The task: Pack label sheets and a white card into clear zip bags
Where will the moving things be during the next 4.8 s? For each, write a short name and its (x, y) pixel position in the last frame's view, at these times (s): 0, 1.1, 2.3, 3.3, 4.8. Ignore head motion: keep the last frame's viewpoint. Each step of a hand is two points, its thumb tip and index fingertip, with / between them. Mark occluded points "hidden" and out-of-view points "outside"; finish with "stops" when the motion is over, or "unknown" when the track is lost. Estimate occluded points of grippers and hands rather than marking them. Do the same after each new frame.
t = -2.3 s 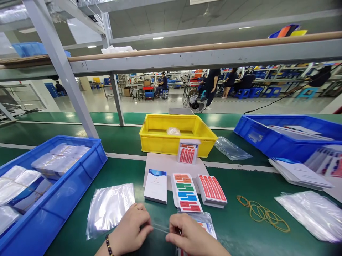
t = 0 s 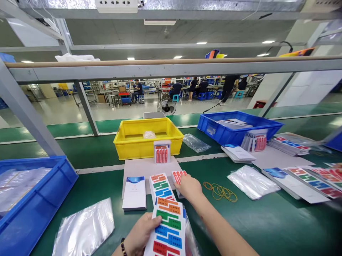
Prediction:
clear zip bag: hidden hidden hidden (159, 230) (169, 229)
multicolour label sheet: (167, 229) (160, 220) (162, 197) (157, 221) (165, 221)
red label sheet: (180, 178) (187, 195) (161, 221) (159, 235) (167, 234)
clear zip bag: (84, 229) (84, 229) (84, 229) (84, 229) (83, 237)
left hand: (166, 217)/(172, 221) (156, 206)/(160, 209) (160, 216)/(163, 216) (153, 205)/(153, 211) (119, 210)/(121, 214)
right hand: (176, 183)/(181, 182) (195, 182)/(196, 184) (168, 199)/(169, 199) (163, 218)/(162, 220) (175, 209)/(166, 204)

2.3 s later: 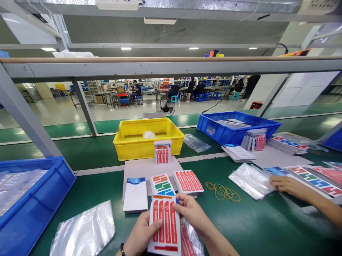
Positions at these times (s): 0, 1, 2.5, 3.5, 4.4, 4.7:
clear zip bag: hidden (161, 226) (177, 233) stops
multicolour label sheet: (165, 198) (160, 224) (168, 223) hidden hidden hidden
red label sheet: (165, 225) (162, 235) (175, 238) stops
clear zip bag: (84, 231) (84, 231) (82, 243) (153, 221) (151, 234) (148, 229)
left hand: (164, 219)/(166, 218) (156, 207)/(156, 213) (120, 213)/(122, 217) (147, 224)/(149, 235) (154, 203)/(154, 214) (159, 212)/(155, 223)
right hand: (172, 201)/(173, 201) (166, 221)/(165, 223) (178, 211)/(168, 206) (156, 215)/(154, 213) (159, 219)/(149, 210) (159, 213)/(163, 225)

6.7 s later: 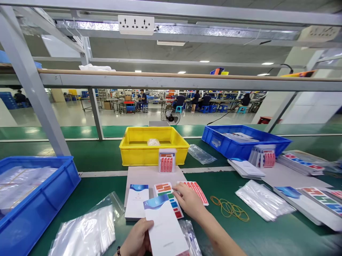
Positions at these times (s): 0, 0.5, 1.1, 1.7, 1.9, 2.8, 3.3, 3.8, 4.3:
clear zip bag: hidden hidden hidden hidden hidden (156, 245) (158, 241) (163, 236) (163, 238)
multicolour label sheet: (168, 198) (168, 199) (162, 233) (160, 234) (160, 231) (178, 179) (168, 192) (166, 210) (162, 234)
red label sheet: (197, 192) (197, 192) (197, 192) (191, 192) (187, 192) (174, 195) (168, 213) (163, 242) (164, 244)
left hand: (155, 220)/(162, 215) (163, 232)/(169, 231) (162, 218)/(166, 223) (163, 218)/(163, 222) (155, 210)/(163, 216) (160, 235)/(162, 236) (163, 229)/(162, 234) (161, 219)/(162, 221) (158, 222)/(155, 227)
right hand: (175, 193)/(171, 192) (171, 183)/(171, 186) (168, 206)/(168, 211) (200, 188)/(202, 193) (193, 186)/(193, 185) (182, 191)/(181, 190) (174, 200)/(171, 198) (167, 229)/(169, 236) (164, 221)/(169, 227)

